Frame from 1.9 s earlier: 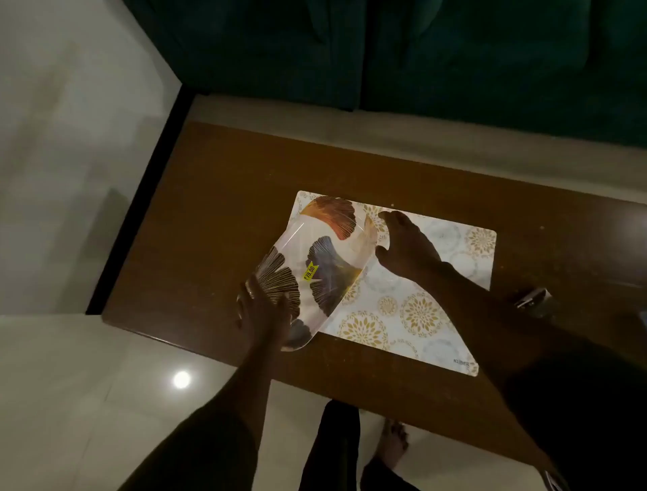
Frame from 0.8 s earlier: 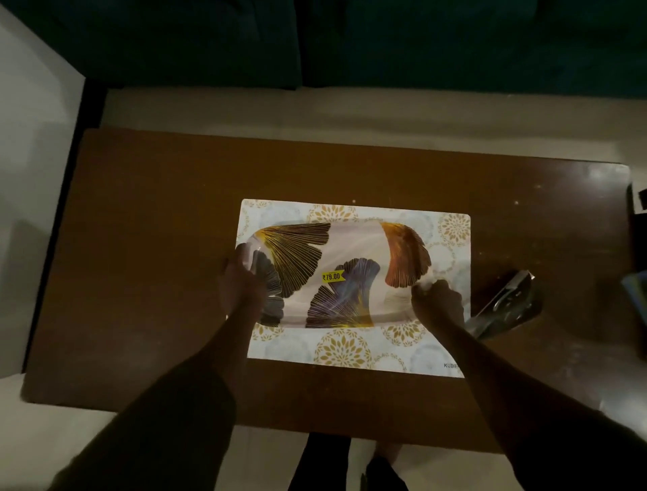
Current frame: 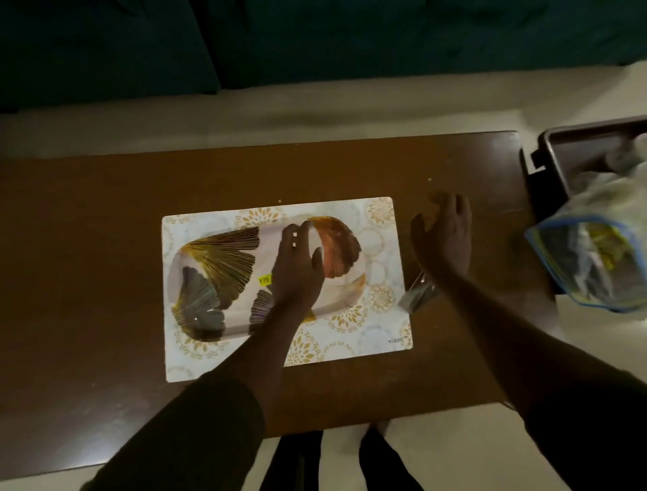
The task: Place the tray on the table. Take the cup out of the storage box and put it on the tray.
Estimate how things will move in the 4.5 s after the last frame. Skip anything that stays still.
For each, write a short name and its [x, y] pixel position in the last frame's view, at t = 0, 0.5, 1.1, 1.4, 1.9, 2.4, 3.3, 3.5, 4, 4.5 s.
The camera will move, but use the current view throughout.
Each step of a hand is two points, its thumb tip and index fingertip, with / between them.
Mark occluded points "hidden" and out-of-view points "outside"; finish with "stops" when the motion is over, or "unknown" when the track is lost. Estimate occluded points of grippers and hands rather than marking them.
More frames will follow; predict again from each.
metal napkin holder: [420, 294] [444, 278] [429, 281] [422, 280] stops
white cup: hidden [646, 178] [646, 178] [646, 178] [646, 178] [646, 178] outside [639, 177] outside outside
left hand: [317, 249]/[308, 222] [415, 277]/[414, 269] [429, 289]/[419, 266] [421, 264]/[404, 251] [466, 229]/[457, 219] [607, 211]/[593, 203] outside/[641, 170] outside/[634, 167] outside outside
right hand: [421, 215]/[433, 199] [467, 248]/[457, 251] [434, 254]/[426, 263] [459, 236]/[450, 250] [542, 225]/[544, 209] outside outside outside outside outside

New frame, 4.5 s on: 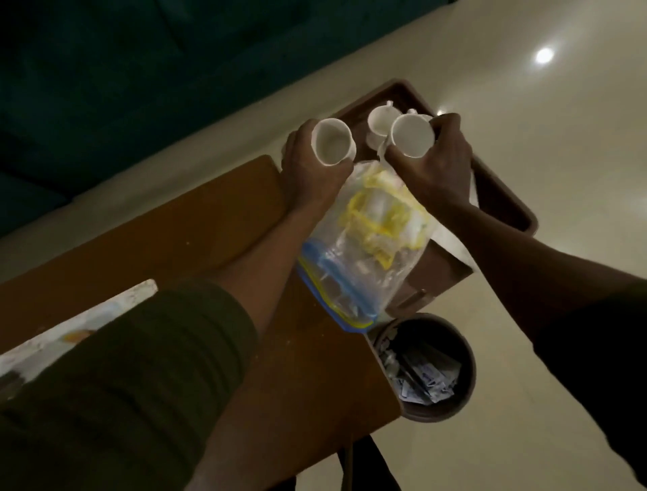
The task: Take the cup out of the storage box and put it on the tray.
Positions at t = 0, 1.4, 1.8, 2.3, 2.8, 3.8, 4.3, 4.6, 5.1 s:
white cup: [333, 142] outside outside outside [1, 402] outside stops
white cup: [411, 136] [39, 377] [31, 383] [27, 386] [33, 383] [41, 387] stops
left hand: [352, 158]/[321, 125] [3, 405]/outside [2, 435]/outside outside [1, 415]/outside [10, 429]/outside outside [103, 290]/[90, 267] [303, 203]/[283, 174]
right hand: [383, 142]/[424, 132] [36, 410]/[5, 373] [36, 404]/outside [11, 415]/outside [12, 413]/[3, 369] [76, 367]/[96, 347] [83, 297]/[75, 269] [207, 244]/[204, 215] [402, 178]/[406, 158]

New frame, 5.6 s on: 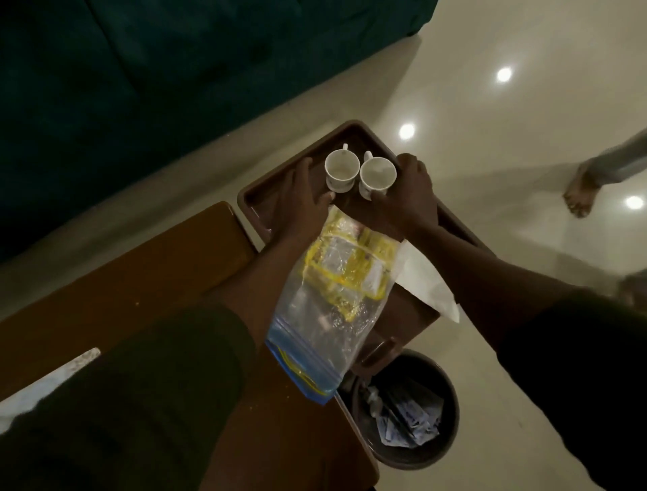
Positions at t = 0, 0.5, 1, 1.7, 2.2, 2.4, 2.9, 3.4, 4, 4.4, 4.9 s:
white cup: [342, 168] [342, 174] [199, 210] outside outside outside outside outside outside stops
white cup: [378, 175] [371, 182] [277, 177] outside outside outside outside outside outside stops
left hand: [331, 193]/[305, 159] [351, 183]/[334, 157] [220, 221]/[187, 192] outside outside outside outside outside outside outside outside
right hand: [363, 186]/[392, 167] [356, 192]/[380, 165] [248, 214]/[275, 169] outside outside outside outside outside outside outside outside

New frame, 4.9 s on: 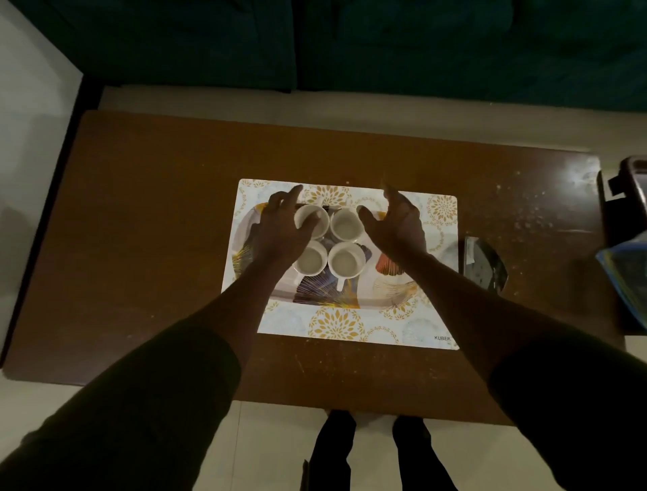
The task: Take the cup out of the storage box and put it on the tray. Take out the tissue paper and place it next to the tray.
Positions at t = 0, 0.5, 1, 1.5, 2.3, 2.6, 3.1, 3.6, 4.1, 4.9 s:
folded white tissue papers: outside outside outside outside outside outside outside outside [525, 233] [508, 205]
left hand: [318, 214]/[299, 185] [423, 203]/[409, 177] outside/[643, 194] outside outside outside outside outside [527, 199]/[505, 193] [461, 221]/[452, 199]
right hand: [357, 207]/[384, 178] [491, 199]/[502, 175] outside outside outside outside outside outside [548, 170]/[521, 182] [542, 220]/[519, 208]

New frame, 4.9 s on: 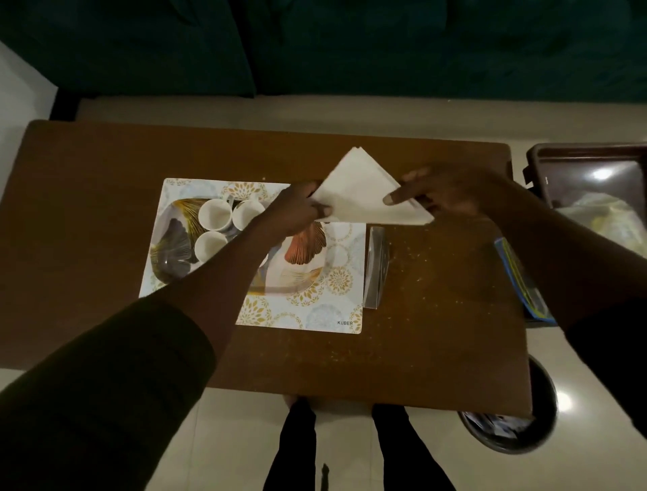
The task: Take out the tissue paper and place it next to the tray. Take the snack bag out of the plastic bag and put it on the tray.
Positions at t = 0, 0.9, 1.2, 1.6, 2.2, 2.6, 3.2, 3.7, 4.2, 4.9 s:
folded white tissue papers: [364, 192] [385, 254] [377, 258] [375, 262] [395, 265] stops
clear zip bag with blue seal: [571, 248] [571, 248] [571, 248] [571, 248] [571, 248] [571, 248] [580, 256] outside [542, 259] [528, 263]
left hand: [331, 209]/[331, 190] [381, 226]/[379, 212] [362, 232]/[369, 215] [368, 232]/[373, 219] [392, 209]/[395, 203] [434, 195]/[441, 191] [559, 249]/[526, 207] outside [583, 216]/[589, 187] [632, 196]/[601, 183]
right hand: [386, 205]/[386, 195] [386, 251]/[394, 244] [373, 264]/[384, 254] [375, 258]/[382, 250] [429, 226]/[436, 229] [506, 226]/[509, 219] [638, 258]/[636, 236] outside outside [555, 254]/[544, 245]

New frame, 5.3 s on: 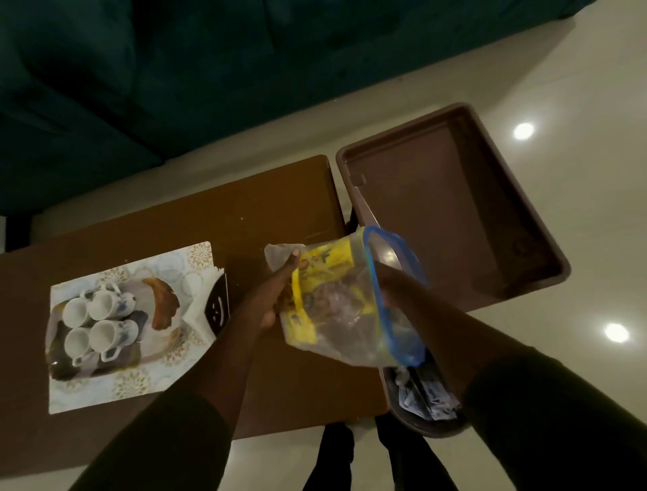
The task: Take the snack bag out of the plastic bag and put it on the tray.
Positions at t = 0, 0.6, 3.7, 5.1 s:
clear zip bag with blue seal: [349, 299] [320, 286] [320, 281] [329, 311]
yellow Zoff snack packet: [326, 289] [416, 198] [414, 239] [414, 239]
yellow Zoff snack packet: hidden [294, 323] [479, 234] [440, 246]
left hand: [303, 248]/[312, 261] [278, 271]/[271, 277] [271, 280]/[251, 276] [261, 338]/[255, 333]
right hand: [355, 284]/[336, 295] [426, 211]/[414, 198] [464, 208]/[456, 191] [292, 250]/[306, 255]

